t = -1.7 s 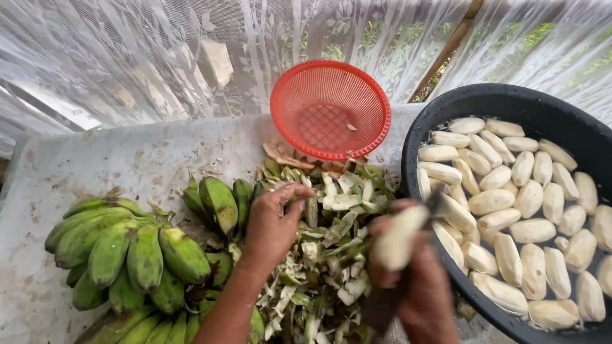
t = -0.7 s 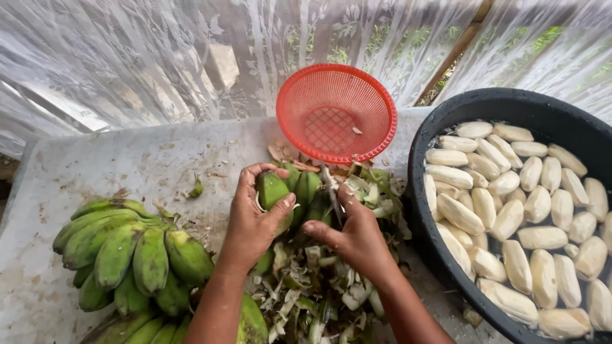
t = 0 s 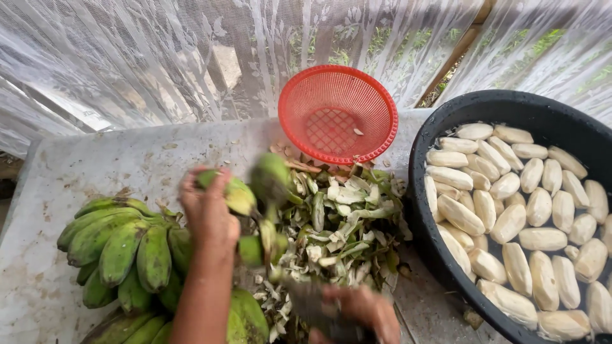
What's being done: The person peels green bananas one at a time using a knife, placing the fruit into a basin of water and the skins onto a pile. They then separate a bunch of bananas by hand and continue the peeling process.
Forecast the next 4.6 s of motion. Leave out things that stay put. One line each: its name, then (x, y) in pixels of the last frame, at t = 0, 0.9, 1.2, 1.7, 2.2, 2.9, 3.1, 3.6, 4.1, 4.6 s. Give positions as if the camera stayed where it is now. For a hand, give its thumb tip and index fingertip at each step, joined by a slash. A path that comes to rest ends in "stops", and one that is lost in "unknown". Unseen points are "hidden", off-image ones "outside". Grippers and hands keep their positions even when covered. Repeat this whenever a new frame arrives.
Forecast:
kitchen knife: (320, 308) (392, 274) (356, 246) (343, 248) (343, 246) (337, 235) (345, 222) (358, 248) (435, 266) (481, 276)
single banana with dark-streaked green skin: (228, 191) (299, 199) (314, 215) (331, 222) (332, 220) (334, 218) (337, 219) (328, 233) (383, 254) (440, 277)
small bunch of green bananas: (271, 191) (267, 214) stops
left hand: (229, 173)/(209, 165) (310, 207)/(308, 190) (334, 231)/(322, 204) (340, 237)/(338, 212) (338, 238)/(330, 209) (333, 232)/(327, 203) (328, 229)/(325, 200) (333, 241)/(330, 214) (378, 257)/(397, 229) (420, 291)/(440, 252)
right hand: (321, 314)/(342, 298) (359, 277)/(377, 231) (358, 262)/(360, 219) (345, 265)/(340, 245) (343, 264)/(340, 241) (338, 248)/(337, 230) (348, 237)/(343, 221) (363, 237)/(353, 234) (450, 261)/(419, 265) (480, 282)/(461, 250)

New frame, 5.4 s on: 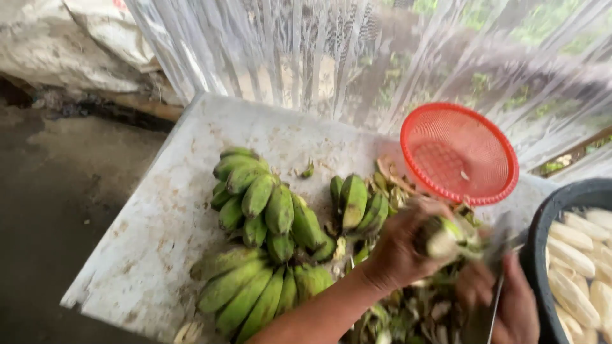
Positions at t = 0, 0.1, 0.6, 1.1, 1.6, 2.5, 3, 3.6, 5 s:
kitchen knife: (497, 272) (442, 271) (360, 217) (331, 191) (351, 189) (359, 209) (334, 209) (345, 223) (321, 225)
single banana with dark-streaked green skin: (438, 237) (386, 187) (325, 168) (312, 170) (334, 172) (327, 177) (322, 179) (316, 177) (291, 174)
left hand: (458, 237)/(444, 216) (410, 196)/(395, 182) (314, 158)/(319, 153) (302, 158)/(310, 164) (326, 158)/(333, 163) (295, 154)/(326, 152) (293, 156)/(326, 154) (289, 158)/(313, 153) (265, 164)/(284, 155)
right hand: (503, 253)/(466, 236) (465, 256)/(421, 243) (358, 226)/(366, 190) (329, 209)/(345, 167) (350, 204)/(360, 171) (363, 230)/(371, 185) (338, 225)/(340, 188) (342, 212)/(343, 187) (323, 201)/(317, 177)

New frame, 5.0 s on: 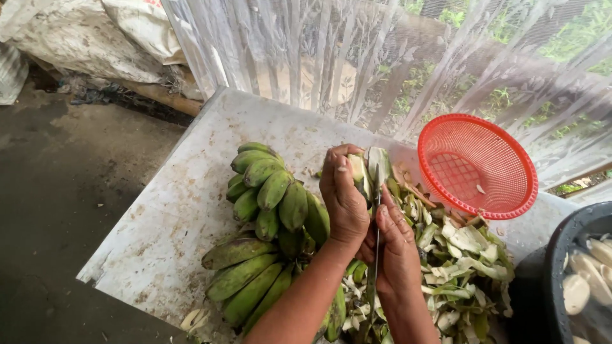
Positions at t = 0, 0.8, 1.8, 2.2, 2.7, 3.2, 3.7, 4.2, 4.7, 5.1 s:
kitchen knife: (375, 234) (373, 233) (360, 182) (428, 226) (404, 256) (427, 266) (436, 269) (454, 272) (462, 267) (474, 278)
single banana with dark-streaked green skin: (361, 177) (335, 165) (340, 179) (368, 199) (404, 213) (425, 226) (436, 235) (437, 246) (466, 255) (476, 261)
left hand: (339, 161)/(357, 156) (297, 138)/(329, 132) (323, 139)/(352, 149) (355, 155)/(384, 172) (398, 179)/(412, 191) (411, 189)/(426, 200) (420, 195)/(440, 207) (430, 205)/(444, 215) (461, 219)/(467, 227) (478, 229)/(469, 210)
right hand: (384, 211)/(379, 185) (382, 259)/(402, 201) (360, 199)/(361, 160) (435, 199)/(422, 209) (416, 277)/(428, 224) (427, 283)/(439, 235) (443, 286)/(452, 241) (455, 283)/(455, 251) (464, 287)/(469, 249) (485, 280)/(472, 248)

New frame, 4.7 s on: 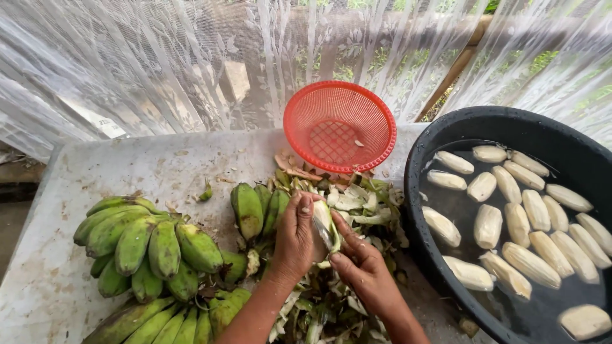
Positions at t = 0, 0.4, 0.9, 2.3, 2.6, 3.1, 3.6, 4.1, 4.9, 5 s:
kitchen knife: (330, 237) (343, 242) (368, 259) (352, 260) (334, 254) (365, 260) (347, 244) (384, 269) (338, 246) (340, 241)
single banana with dark-streaked green skin: (322, 227) (329, 230) (328, 240) (327, 230) (327, 226) (332, 236) (335, 240) (321, 221) (331, 217) (331, 213)
left hand: (304, 198)/(319, 200) (319, 202)/(312, 185) (316, 202)/(323, 197) (307, 197)/(323, 199) (303, 195)/(327, 198) (316, 197)/(336, 203) (322, 203)/(335, 198) (305, 190)/(321, 197) (315, 189)/(329, 189) (312, 190)/(328, 189)
right hand: (334, 256)/(334, 216) (347, 242)/(337, 214) (375, 247)/(358, 229) (351, 263)/(344, 235) (342, 269)/(342, 221) (375, 251)/(357, 244) (353, 254)/(348, 222) (394, 232)/(348, 224) (343, 263)/(350, 216) (341, 261)/(349, 214)

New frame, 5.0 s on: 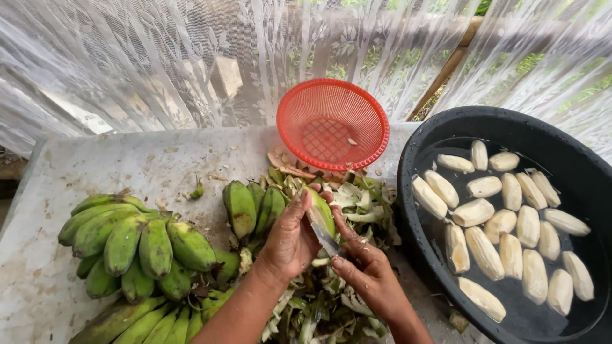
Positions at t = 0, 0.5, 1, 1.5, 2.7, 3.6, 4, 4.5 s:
kitchen knife: (329, 243) (324, 254) (330, 250) (325, 253) (315, 240) (332, 250) (345, 267) (361, 260)
single banana with dark-streaked green skin: (319, 215) (311, 222) (312, 223) (307, 218) (304, 218) (312, 224) (322, 232) (319, 237)
left hand: (300, 192)/(315, 191) (287, 191)/(309, 199) (286, 192)/(307, 196) (279, 192)/(304, 192) (281, 201)/(310, 198) (296, 214)/(307, 192) (328, 237)/(292, 211) (299, 201)/(322, 206)
right hand: (331, 263)/(337, 215) (323, 272)/(327, 224) (327, 260)/(327, 225) (325, 270)/(327, 222) (322, 255)/(320, 217) (335, 255)/(326, 220) (351, 250)/(341, 235) (370, 239)/(352, 229)

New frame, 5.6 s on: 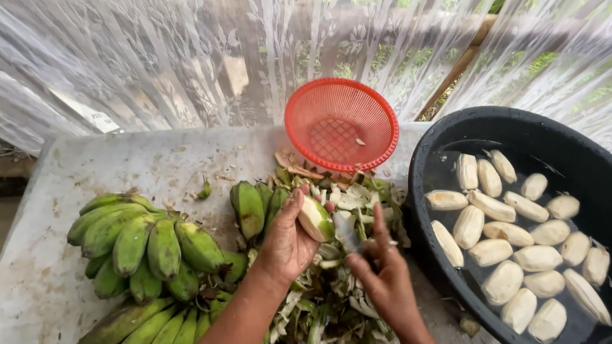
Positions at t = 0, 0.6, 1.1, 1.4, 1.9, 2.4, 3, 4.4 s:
kitchen knife: (350, 237) (333, 250) (331, 257) (322, 258) (335, 254) (342, 255) (360, 260) (335, 244)
single banana with dark-streaked green skin: (315, 219) (317, 219) (314, 219) (309, 219) (315, 219) (319, 218) (328, 215) (319, 212)
left hand: (296, 191)/(307, 188) (297, 192)/(311, 192) (298, 190)/(318, 184) (293, 195)/(312, 185) (302, 196)/(318, 184) (308, 203)/(320, 188) (326, 206)/(329, 188) (309, 197)/(319, 185)
right hand: (351, 257)/(375, 210) (333, 268)/(339, 218) (330, 272)/(334, 229) (324, 270)/(332, 231) (339, 269)/(338, 224) (346, 251)/(340, 225) (370, 244)/(355, 222) (343, 261)/(343, 228)

